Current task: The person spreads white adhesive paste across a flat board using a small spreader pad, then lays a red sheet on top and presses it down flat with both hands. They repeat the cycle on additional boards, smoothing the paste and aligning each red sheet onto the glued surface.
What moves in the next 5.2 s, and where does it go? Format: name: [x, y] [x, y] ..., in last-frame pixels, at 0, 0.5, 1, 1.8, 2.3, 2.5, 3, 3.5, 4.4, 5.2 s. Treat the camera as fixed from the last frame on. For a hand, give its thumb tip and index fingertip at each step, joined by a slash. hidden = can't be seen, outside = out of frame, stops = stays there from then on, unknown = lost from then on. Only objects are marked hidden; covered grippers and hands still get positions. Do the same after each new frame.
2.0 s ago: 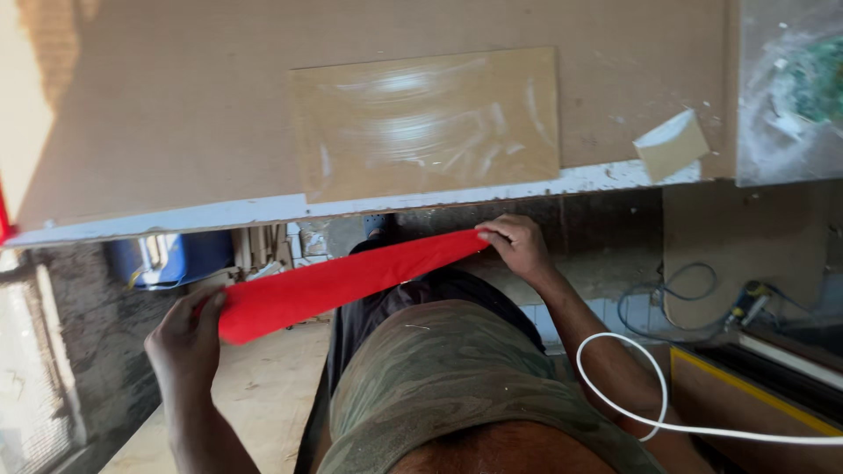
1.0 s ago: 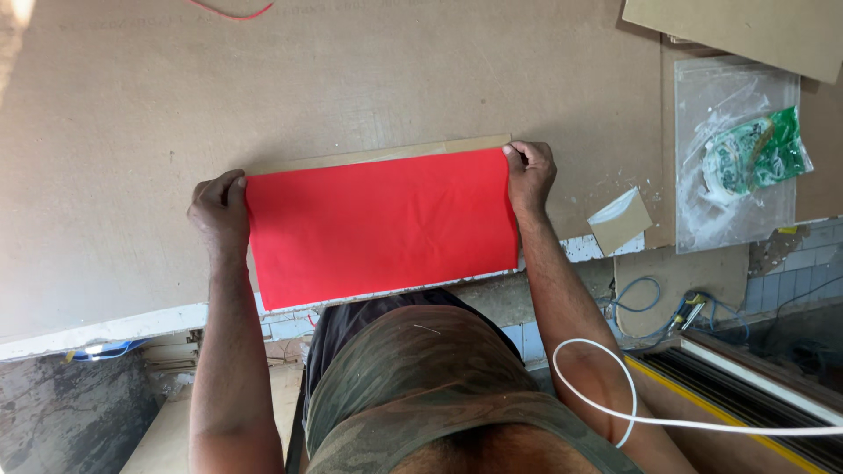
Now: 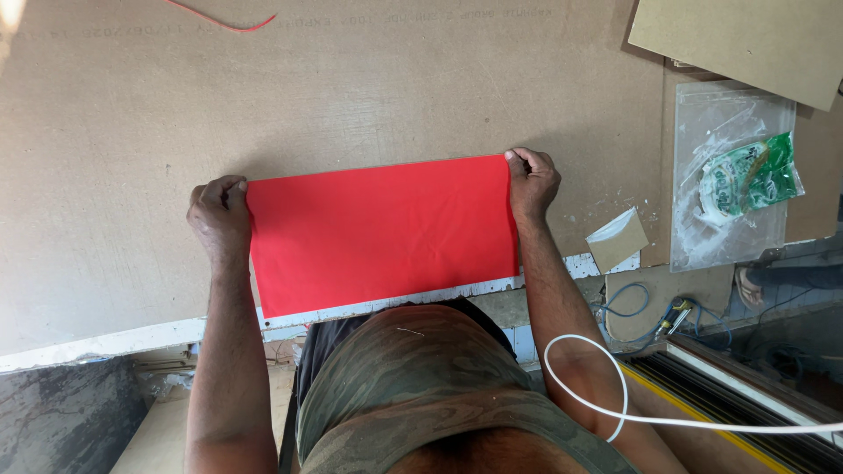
red sheet: [385, 233] [387, 236] [388, 230] [385, 222] [384, 212] stops
left hand: [240, 183]/[240, 180] [227, 195]/[222, 185] [268, 300]/[251, 293] [262, 288]/[243, 279] [383, 230]/[367, 194] [383, 234]/[365, 198] [305, 207]/[254, 171] [285, 205]/[252, 174] [308, 206]/[255, 178] [308, 262]/[251, 230]
right hand: [507, 147]/[511, 147] [522, 159]/[523, 159] [522, 263]/[522, 262] [524, 261]/[524, 256] [362, 273]/[378, 204] [419, 219]/[468, 167] [450, 202]/[505, 172] [364, 213]/[406, 153] [466, 221]/[524, 195] [451, 214]/[503, 184]

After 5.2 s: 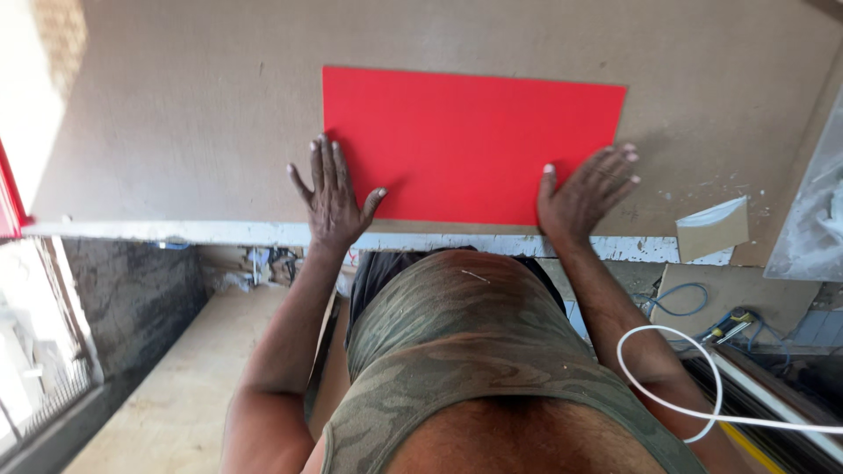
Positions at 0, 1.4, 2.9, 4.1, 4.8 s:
red sheet: [464, 147] [475, 149] outside hidden hidden
small square spreader pad: [713, 229] [713, 229] [768, 326] hidden outside
left hand: [383, 185]/[334, 141] [420, 138]/[382, 87] outside outside outside
right hand: [538, 162]/[607, 137] [573, 238]/[630, 195] [759, 335]/[764, 325] outside outside

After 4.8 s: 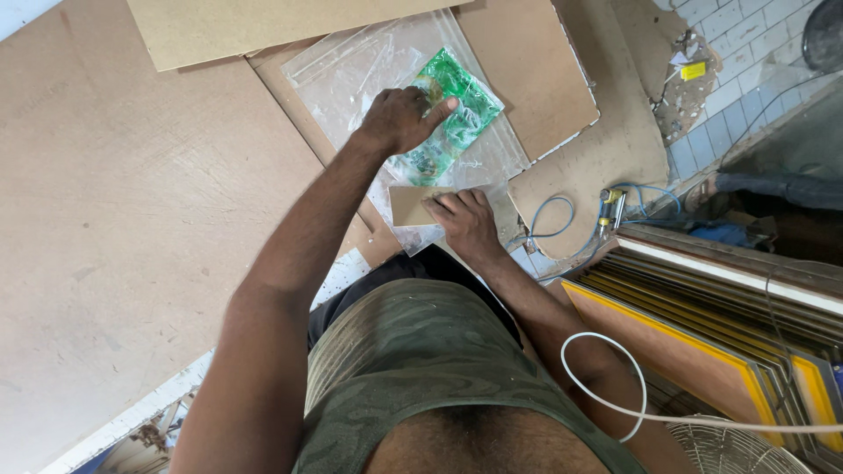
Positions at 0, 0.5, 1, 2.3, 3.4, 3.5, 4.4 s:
small square spreader pad: [418, 205] [433, 197] [412, 216] [109, 458] [177, 466] [195, 447] [169, 442]
tan rectangular board: [283, 18] hidden hidden [168, 342] [91, 385] [55, 383] [117, 312]
right hand: [445, 211]/[427, 198] [465, 214]/[448, 193] [438, 224]/[419, 210] [182, 432]/[152, 428] [218, 450]/[222, 424] [234, 436]/[235, 411] [217, 431]/[217, 415]

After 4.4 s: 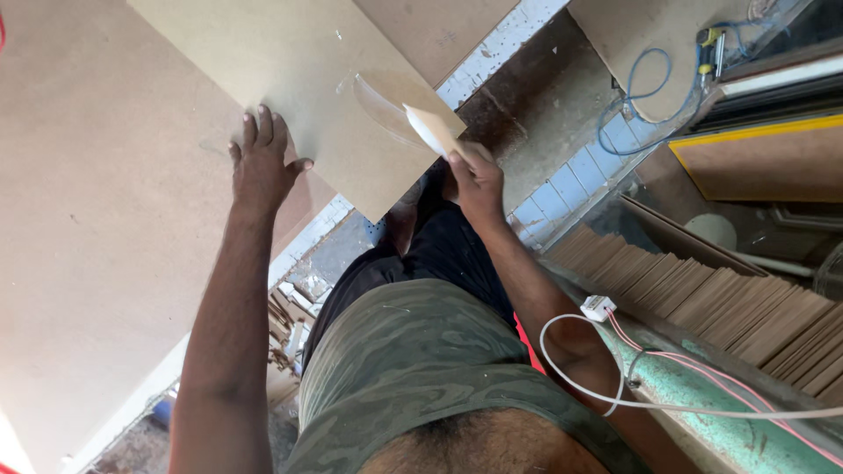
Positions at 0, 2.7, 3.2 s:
small square spreader pad: [433, 132] [462, 20] [463, 43]
tan rectangular board: [316, 72] [336, 118] [373, 103]
left hand: [311, 168]/[276, 115] [294, 203]/[262, 205] [290, 194]/[242, 149]
right hand: [454, 159]/[449, 143] [489, 19]/[475, 27] [491, 65]/[484, 53]

